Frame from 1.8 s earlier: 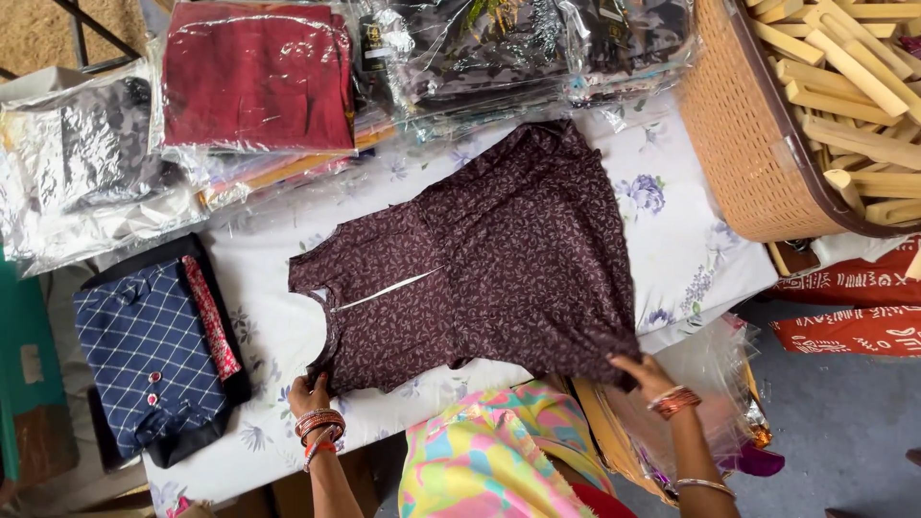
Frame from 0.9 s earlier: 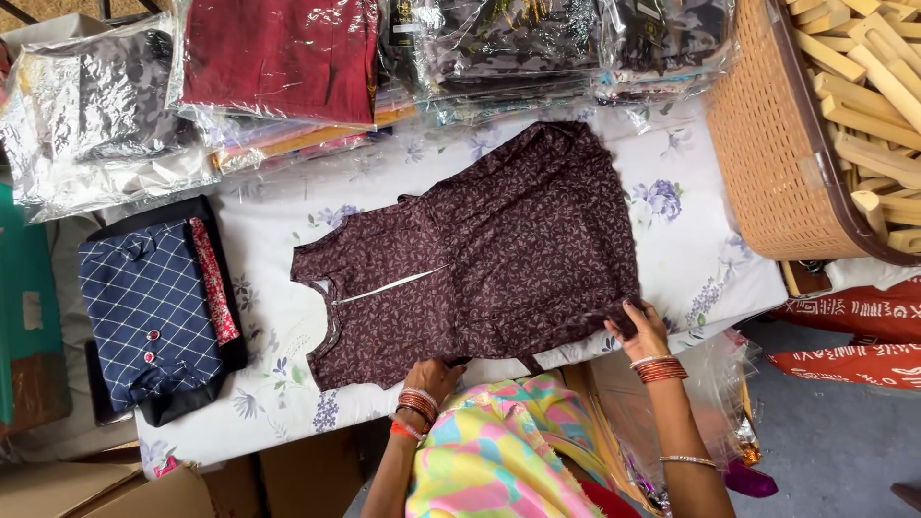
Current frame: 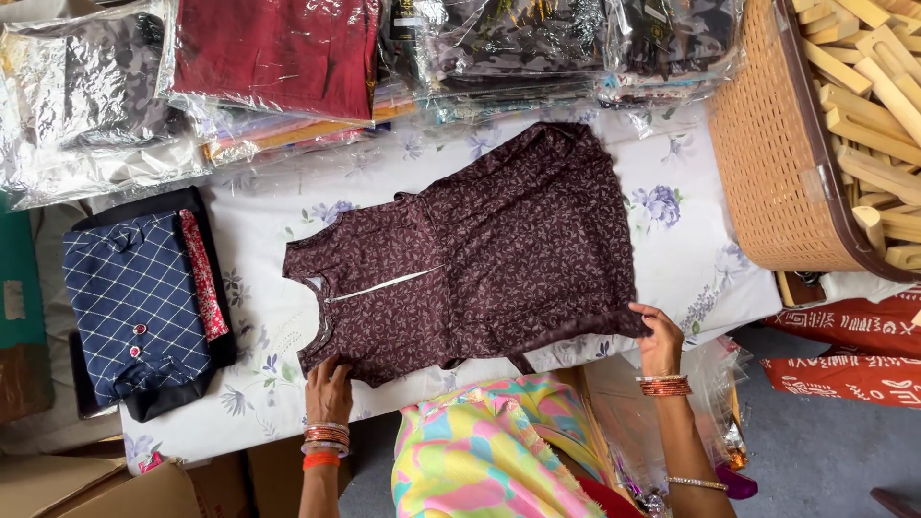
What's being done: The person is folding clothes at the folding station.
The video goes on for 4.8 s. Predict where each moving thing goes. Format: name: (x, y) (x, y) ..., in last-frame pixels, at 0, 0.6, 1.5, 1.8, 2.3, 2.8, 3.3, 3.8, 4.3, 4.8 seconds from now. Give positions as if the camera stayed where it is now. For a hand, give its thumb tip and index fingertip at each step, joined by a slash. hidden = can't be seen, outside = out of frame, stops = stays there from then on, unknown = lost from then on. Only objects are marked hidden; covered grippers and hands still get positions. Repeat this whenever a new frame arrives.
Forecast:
maroon floral sleeveless dress: (471, 266) (466, 255) (475, 245) (474, 246) (473, 253) (467, 263) stops
left hand: (347, 381)/(345, 361) (319, 325)/(318, 310) (311, 332)/(293, 344) (308, 339)/(309, 349) (304, 361)/(301, 368) (318, 366)/(296, 361) (370, 333)/(373, 334) stops
right hand: (645, 321)/(636, 305) (604, 231)/(615, 206) (594, 289)/(635, 281) (603, 282)/(648, 279) (620, 290)/(656, 268) (599, 301)/(628, 291) (499, 361)/(505, 354) (568, 304)/(565, 299) (555, 228)/(556, 212) (560, 261)/(564, 241)

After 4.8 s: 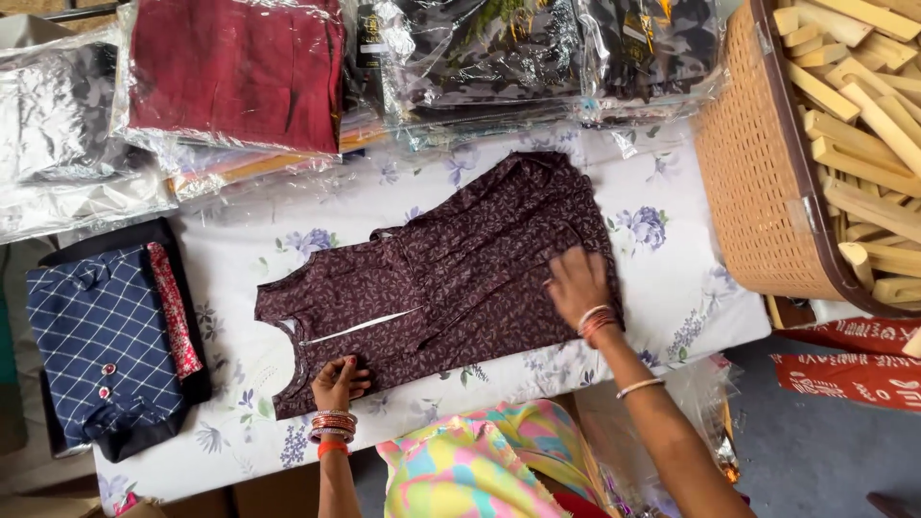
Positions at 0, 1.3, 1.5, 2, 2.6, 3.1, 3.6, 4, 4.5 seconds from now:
maroon floral sleeveless dress: (446, 285) (452, 283) (448, 285) (451, 304) (452, 306) (445, 303) (437, 299) stops
left hand: (350, 358)/(354, 357) (270, 285)/(269, 263) (281, 286)/(277, 265) (283, 312)/(280, 306) (275, 316)/(280, 306) (234, 293)/(235, 300) (262, 292)/(248, 284) (283, 291)/(278, 281) (279, 292)/(277, 277)
right hand: (546, 285)/(550, 264) (527, 170)/(525, 147) (536, 165)/(531, 152) (593, 250)/(587, 230) (582, 296)/(580, 282) (584, 281)/(573, 259) (475, 217)/(456, 197) (485, 211)/(477, 205) (556, 284)/(550, 271)

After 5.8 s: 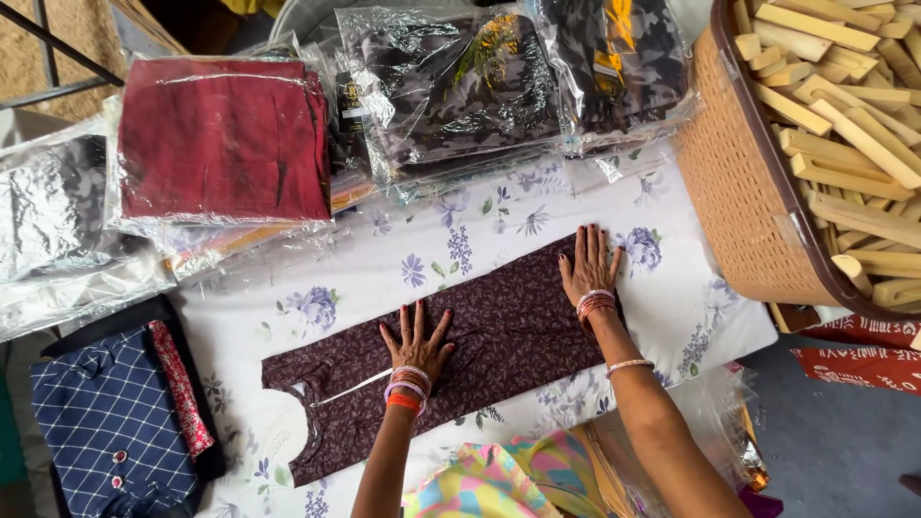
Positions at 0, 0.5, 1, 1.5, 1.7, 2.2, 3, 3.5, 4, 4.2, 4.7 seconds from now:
left hand: (453, 343)/(447, 310) (486, 368)/(465, 325) (484, 370)/(463, 329) (363, 425)/(326, 414) (352, 431)/(316, 422) (431, 337)/(402, 310) (355, 346)/(323, 329) (404, 406)/(371, 381) (364, 422)/(335, 401) (385, 422)/(361, 386) (398, 430)/(374, 403)
right hand: (561, 256)/(582, 224) (509, 318)/(516, 281) (555, 299)/(578, 268) (532, 351)/(536, 313) (575, 327)/(584, 292) (440, 332)/(436, 294) (548, 261)/(566, 230) (507, 363)/(506, 323) (575, 322)/(587, 287) (535, 340)/(547, 304) (546, 359)/(546, 324)

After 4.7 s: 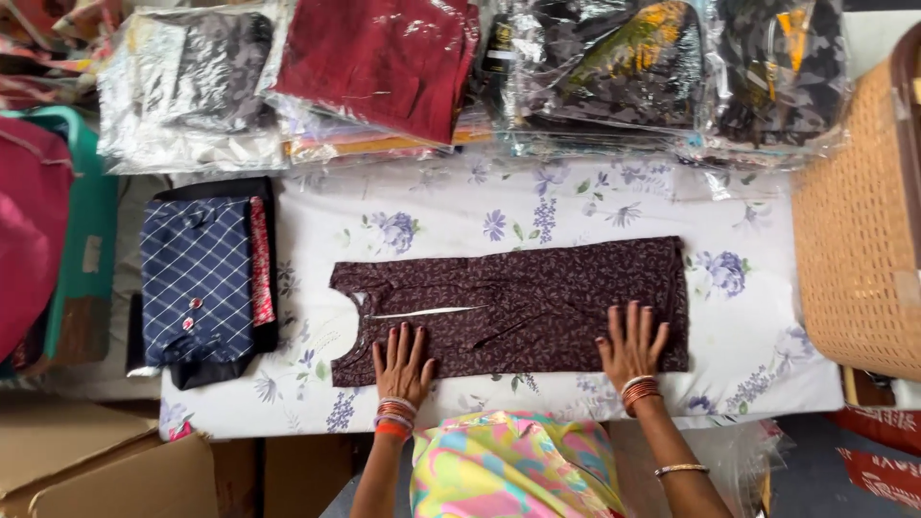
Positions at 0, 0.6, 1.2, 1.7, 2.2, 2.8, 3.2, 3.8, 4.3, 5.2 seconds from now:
maroon floral sleeveless dress: (511, 311) (501, 311) (502, 308) (507, 312) (435, 315) (411, 311) (390, 318) (417, 317) (487, 304) (521, 298)
left hand: (433, 361)/(419, 329) (449, 349)/(431, 319) (449, 356)/(436, 331) (443, 356)/(430, 333) (374, 381)/(349, 371) (349, 379)/(325, 378) (346, 382)/(323, 379) (506, 349)/(489, 333) (557, 358)/(561, 339) (441, 348)/(422, 316)
right hand: (593, 341)/(604, 308) (637, 293)/(688, 291) (639, 289)/(670, 284) (644, 282)/(646, 283) (453, 271)/(456, 257) (377, 300)/(390, 276) (435, 278)/(432, 261) (481, 262)/(506, 241) (555, 260)/(580, 233) (585, 333)/(614, 305)

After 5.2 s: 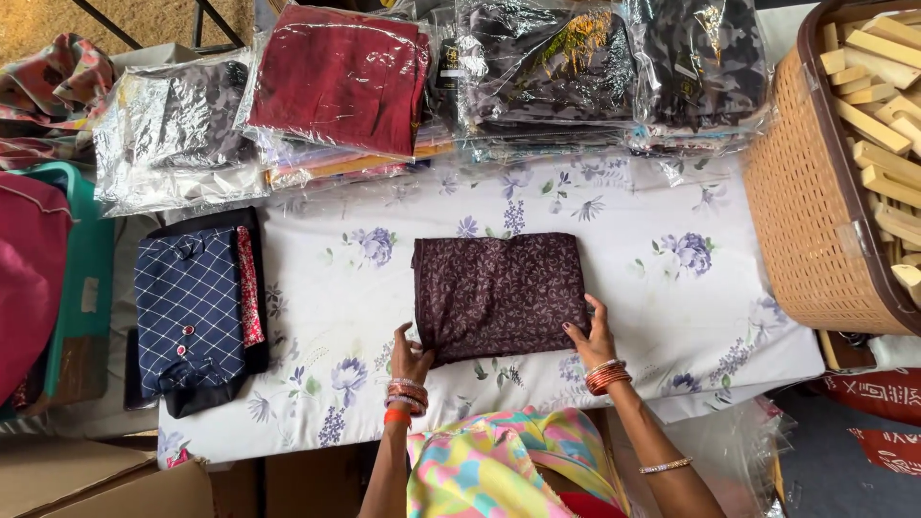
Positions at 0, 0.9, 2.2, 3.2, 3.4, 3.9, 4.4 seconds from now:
maroon floral sleeveless dress: (499, 296) (504, 311) (498, 297) (498, 297) (497, 300) (491, 308) (485, 350)
left hand: (431, 355)/(410, 327) (439, 267)/(425, 257) (431, 264)/(421, 239) (473, 340)/(457, 307) (471, 337)/(457, 312) (486, 347)/(507, 363) (477, 341)/(499, 341)
right hand: (565, 325)/(589, 294) (534, 273)/(542, 242) (542, 238)/(554, 207) (566, 303)/(588, 270) (563, 289)/(592, 264) (526, 294)/(531, 279) (532, 375)/(512, 372)

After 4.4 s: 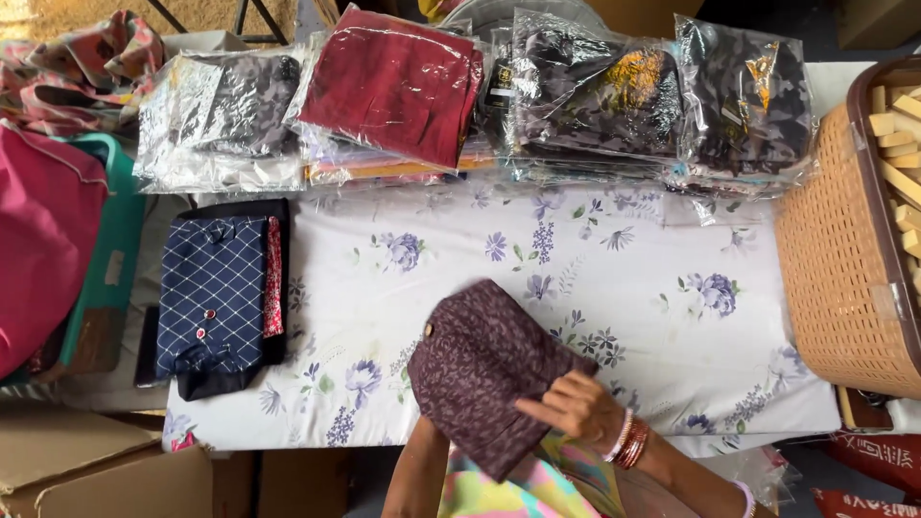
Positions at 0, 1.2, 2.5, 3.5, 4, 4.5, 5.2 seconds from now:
maroon floral sleeveless dress: (492, 374) (519, 320) (519, 299) stops
left hand: (481, 362)/(503, 364) (443, 341)/(440, 333) (504, 299)/(479, 259) (481, 356)/(480, 322) (472, 334)/(448, 303) (473, 275)/(453, 243) (516, 330)/(513, 293)
right hand: (540, 407)/(521, 402) (553, 348)/(548, 322) (541, 289)/(552, 257) (541, 340)/(555, 306) (562, 328)/(579, 296) (558, 268)/(576, 240) (538, 309)/(556, 273)

